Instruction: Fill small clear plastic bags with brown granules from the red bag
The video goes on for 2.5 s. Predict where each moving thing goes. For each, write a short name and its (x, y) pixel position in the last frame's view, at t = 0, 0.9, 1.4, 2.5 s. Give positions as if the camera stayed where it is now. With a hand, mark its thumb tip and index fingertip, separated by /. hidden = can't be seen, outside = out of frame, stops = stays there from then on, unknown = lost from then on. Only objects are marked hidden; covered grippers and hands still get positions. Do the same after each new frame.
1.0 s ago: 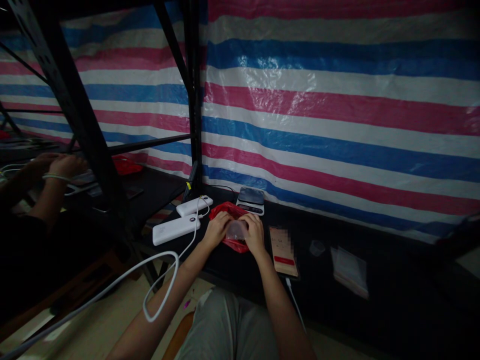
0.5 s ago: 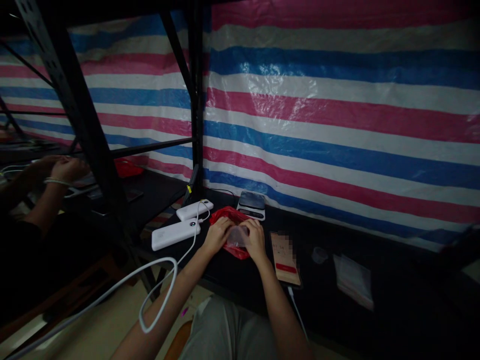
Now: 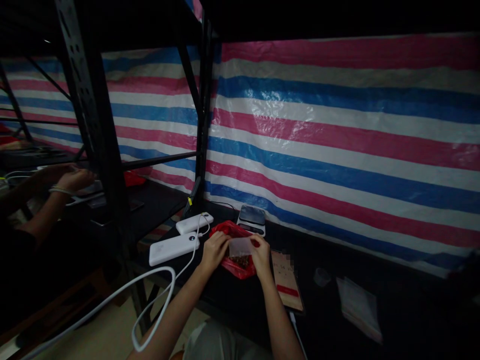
small clear plastic bag: (240, 246) (245, 241) (363, 296) (370, 302)
left hand: (230, 239)/(232, 240) (230, 242)/(232, 242) (210, 231)/(213, 235) (220, 232)/(220, 238)
right hand: (249, 240)/(247, 241) (250, 240)/(250, 241) (392, 314)/(391, 325) (395, 327)/(401, 335)

